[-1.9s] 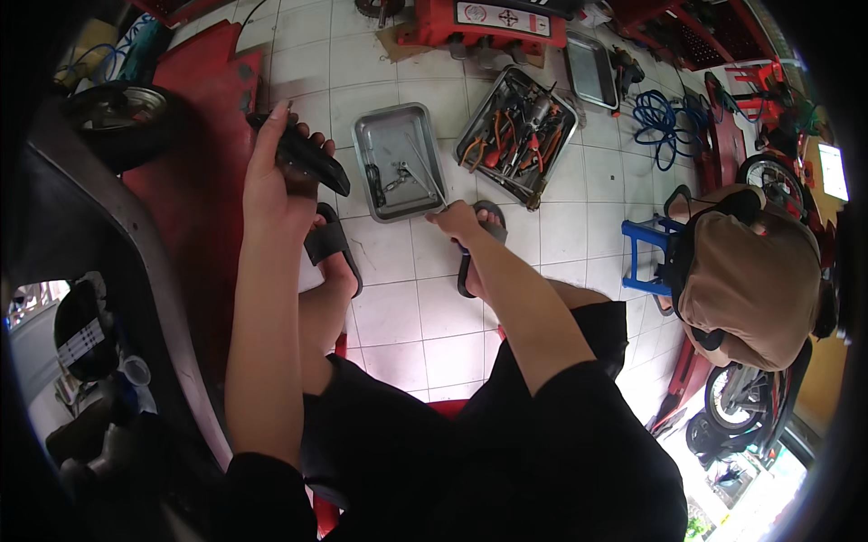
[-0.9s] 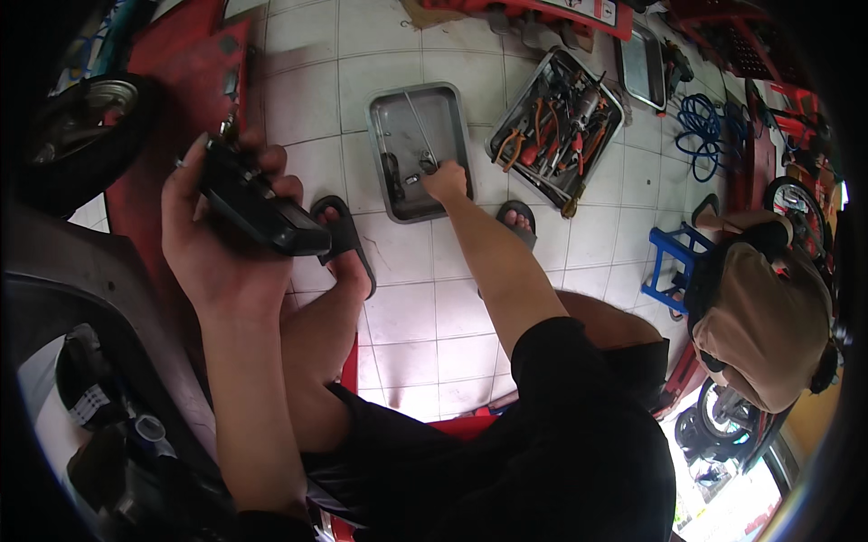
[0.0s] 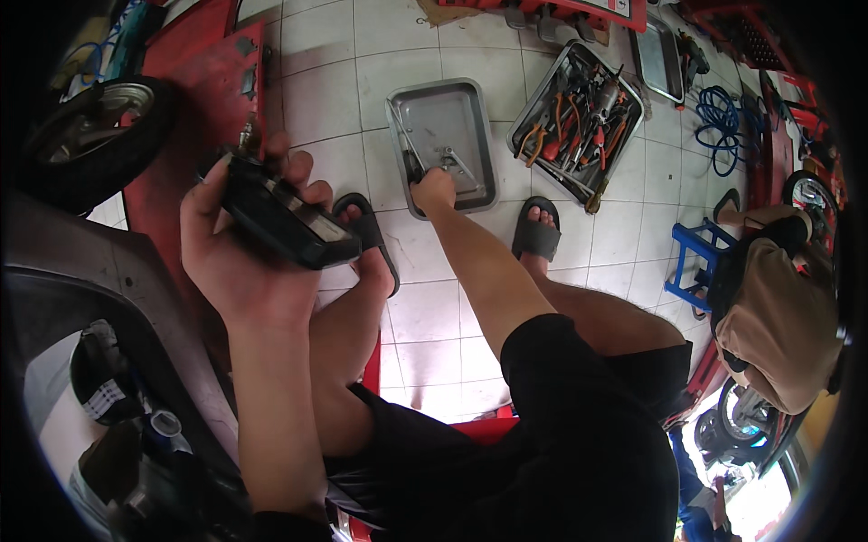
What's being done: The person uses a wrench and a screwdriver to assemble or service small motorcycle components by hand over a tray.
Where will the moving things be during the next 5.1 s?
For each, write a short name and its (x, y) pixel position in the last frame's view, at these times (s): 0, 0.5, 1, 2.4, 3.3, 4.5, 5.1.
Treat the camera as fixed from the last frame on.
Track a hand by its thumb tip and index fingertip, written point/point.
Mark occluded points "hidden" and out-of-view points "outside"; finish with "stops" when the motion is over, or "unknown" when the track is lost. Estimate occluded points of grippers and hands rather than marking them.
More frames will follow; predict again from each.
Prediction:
black motorcycle mirror head: (285, 217) (356, 191) (472, 231) (458, 231) (467, 236) (486, 248) (433, 245)
curved black mirror arm: (414, 167) (459, 155) (570, 172) (585, 137) (519, 172) (532, 181) (517, 193)
long blue-handled screwdriver: (414, 152) (490, 143) (739, 242) (695, 201) (648, 239) (633, 141) (618, 175)
left hand: (209, 174)/(255, 137) (295, 154)/(345, 113) (465, 176)/(492, 139) (445, 175)/(475, 128) (460, 180)/(490, 141) (523, 213)/(504, 172) (478, 207)/(459, 185)
right hand: (414, 185)/(428, 183) (451, 167)/(459, 169) (631, 281)/(611, 232) (655, 213)/(581, 190) (555, 263)/(537, 228) (596, 232)/(573, 203) (580, 227)/(548, 215)

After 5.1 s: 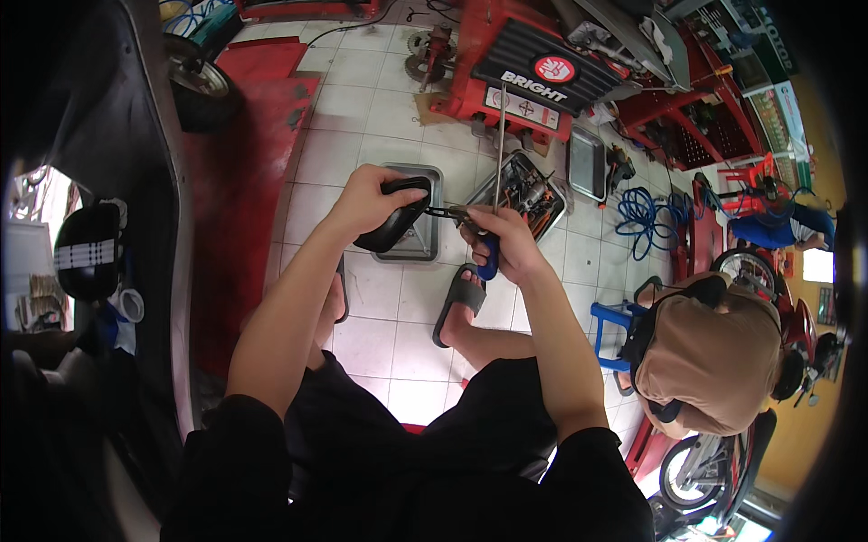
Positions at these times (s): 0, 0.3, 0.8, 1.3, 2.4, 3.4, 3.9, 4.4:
black motorcycle mirror head: (393, 218) (402, 198) (395, 198) (391, 204) (384, 219) (377, 200) (326, 206) (316, 173)
curved black mirror arm: (446, 213) (454, 198) (461, 196) (448, 204) (448, 205) (421, 221) (364, 230) (350, 175)
long blue-handled screwdriver: (498, 187) (507, 197) (467, 194) (494, 194) (503, 180) (521, 239) (501, 174) (423, 228)
left hand: (422, 195)/(414, 191) (413, 183)/(416, 173) (401, 166)/(412, 166) (415, 178)/(413, 173) (413, 197)/(410, 190) (372, 171)/(387, 164) (309, 153)/(327, 144) (296, 133)/(316, 121)
right hand: (474, 211)/(460, 214) (480, 207)/(465, 204) (467, 229)/(470, 216) (462, 241)/(460, 246) (485, 196)/(468, 206) (423, 282)/(436, 249) (443, 217)/(438, 213) (411, 244)/(416, 247)

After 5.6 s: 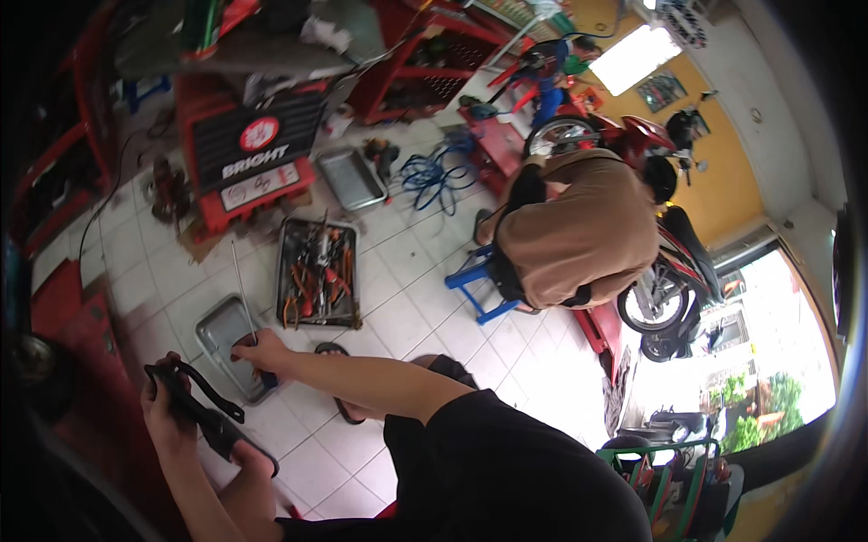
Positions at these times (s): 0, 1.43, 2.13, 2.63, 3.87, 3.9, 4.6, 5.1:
black motorcycle mirror head: (186, 402) (249, 415) (246, 424) (237, 422) (259, 425) (258, 425) (256, 416) (256, 416)
curved black mirror arm: (212, 393) (268, 394) (260, 393) (293, 463) (298, 418) (296, 416) (292, 408) (283, 396)
long blue-handled screwdriver: (251, 318) (311, 323) (333, 327) (280, 326) (265, 328) (263, 328) (260, 320) (262, 317)
left hand: (161, 379)/(166, 362) (242, 393)/(234, 373) (233, 406)/(225, 387) (213, 395)/(213, 390) (253, 405)/(251, 391) (253, 405)/(250, 391) (248, 397)/(244, 383) (249, 402)/(248, 383)
right hand: (237, 351)/(238, 354) (268, 370)/(259, 364) (264, 388)/(258, 377) (262, 387)/(261, 380) (259, 366)/(264, 386) (259, 366)/(265, 385) (260, 360)/(258, 372) (260, 361)/(260, 381)

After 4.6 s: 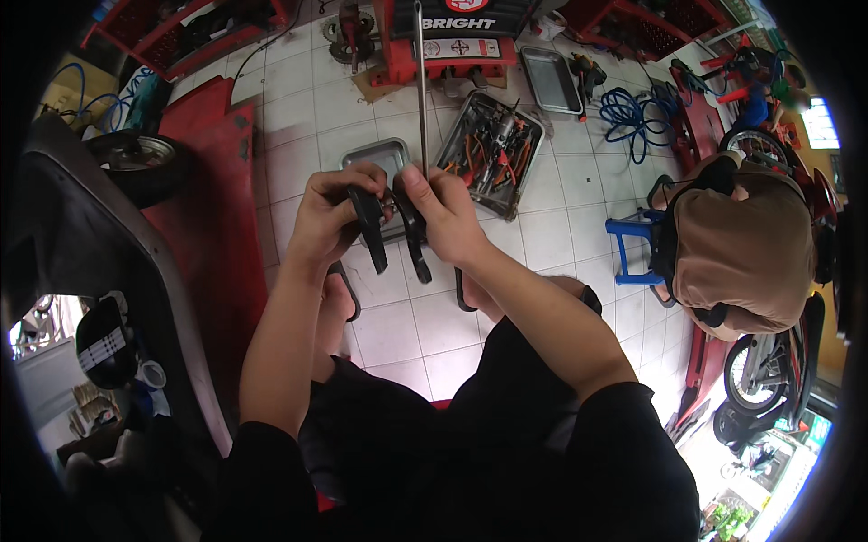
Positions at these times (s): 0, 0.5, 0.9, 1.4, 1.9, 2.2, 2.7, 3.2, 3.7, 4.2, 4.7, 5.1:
black motorcycle mirror head: (369, 228) (369, 228) (367, 228) (366, 222) (373, 231) (339, 212) (305, 190) (282, 188) (298, 182) (327, 188) (338, 180) (331, 167)
curved black mirror arm: (412, 237) (409, 221) (412, 237) (400, 207) (411, 220) (383, 216) (337, 180) (324, 184) (310, 156) (368, 178) (384, 180) (375, 184)
long blue-handled screwdriver: (423, 129) (434, 130) (424, 129) (435, 143) (432, 137) (407, 137) (387, 221) (362, 218) stops
silver combination wrench: hidden hidden hidden hidden hidden hidden (410, 209) (404, 207) (400, 206) (414, 169) (420, 195) (377, 217)
small metal nut: hidden hidden hidden hidden hidden (369, 180) (318, 150) (301, 148) (316, 148) hidden hidden hidden
left hand: (371, 204)/(374, 189) (369, 210)/(378, 191) (369, 207)/(377, 190) (368, 198)/(375, 181) (382, 210)/(387, 191) (332, 187)/(344, 171) (278, 159)/(287, 153) (266, 157)/(276, 148) (260, 149)/(293, 146) (334, 157)/(331, 146) (359, 172)/(317, 132) (362, 165)/(377, 155)
right hand: (403, 174)/(394, 189) (402, 176)/(390, 199) (398, 173)/(388, 194) (405, 188)/(404, 189) (409, 181)/(414, 200) (402, 181)/(407, 196) (391, 254)/(397, 252) (412, 219)/(416, 213) (404, 215)/(411, 215) (385, 212)/(398, 204) (394, 215)/(409, 207) (395, 224)/(398, 206)

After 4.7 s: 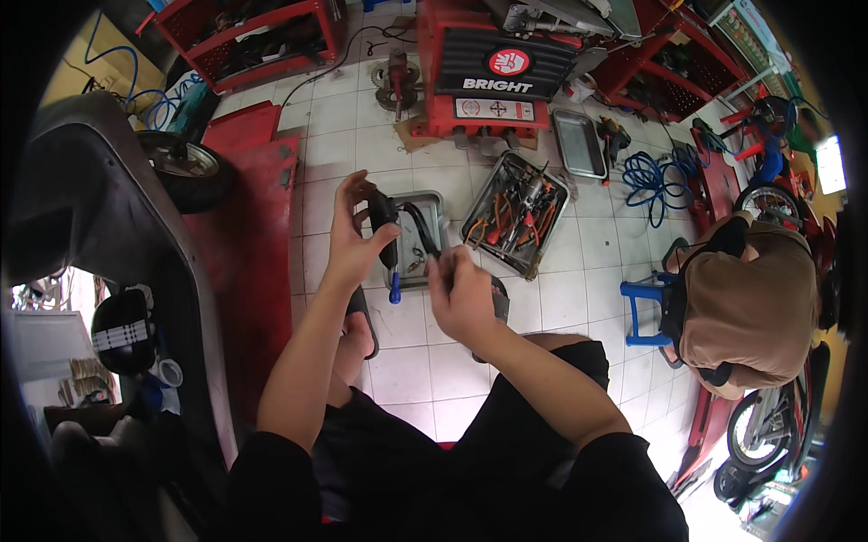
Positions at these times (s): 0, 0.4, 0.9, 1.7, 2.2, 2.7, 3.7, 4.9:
black motorcycle mirror head: (382, 228) (376, 215) (400, 201) (420, 204) (418, 259) (424, 223) (430, 281) (439, 237)
curved black mirror arm: (423, 233) (414, 235) (380, 248) (406, 262) (405, 278) (401, 242) (436, 294) (401, 274)
silver combination wrench: (454, 251) (412, 266) (422, 230) (427, 241) (451, 277) (446, 248) (435, 250) (475, 245)
small metal nut: hidden hidden (390, 209) (414, 216) (417, 228) (420, 239) hidden (421, 232)
left hand: (402, 223)/(366, 180) (405, 217)/(418, 209) (379, 231)/(393, 215) (403, 241)/(412, 220) (386, 278)/(414, 261) (393, 253)/(411, 238) (426, 293)/(438, 293) (400, 261)/(413, 230)
right hand: (429, 266)/(443, 260) (428, 273)/(433, 258) (432, 245)/(419, 259) (432, 248)/(419, 270) (464, 271)/(471, 270) (452, 255)/(454, 262) (430, 255)/(429, 226) (486, 263)/(466, 251)

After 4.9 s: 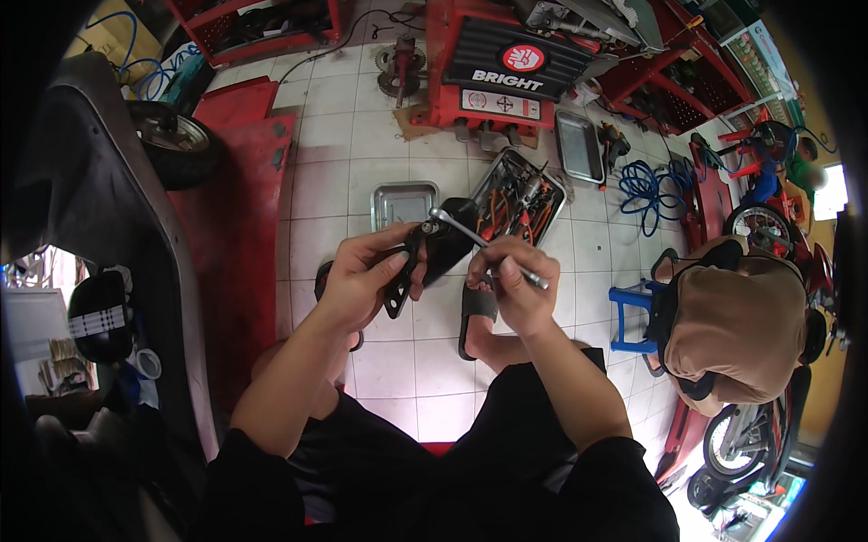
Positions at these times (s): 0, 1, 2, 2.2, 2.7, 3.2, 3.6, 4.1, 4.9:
black motorcycle mirror head: (448, 234) (428, 204) (459, 284) (448, 261) (424, 204) (436, 251) (428, 213) (386, 203) (387, 205)
curved black mirror arm: (404, 271) (408, 266) (440, 296) (429, 282) (406, 268) (406, 268) (398, 269) (416, 250) hidden
silver combination wrench: (488, 247) (451, 253) (478, 294) (482, 271) (448, 243) (464, 262) (454, 240) (426, 239) (451, 268)
small metal nut: (429, 228) (423, 235) (454, 275) (459, 282) (421, 233) (440, 271) (427, 233) (426, 200) hidden
left hand: (405, 257)/(419, 224) (418, 252)/(422, 210) (431, 307)/(465, 292) (428, 293)/(451, 273) (418, 248)/(422, 212) (412, 279)/(434, 261) (409, 251)/(422, 227) (412, 234)/(416, 201) (395, 251)/(436, 216)
right hand: (499, 266)/(478, 252) (447, 253)/(445, 251) (472, 266)/(479, 243) (482, 262)/(486, 245) (462, 249)/(464, 247) (487, 259)/(482, 252) (466, 250)/(465, 243) (423, 251)/(422, 254) (458, 265)/(444, 244)

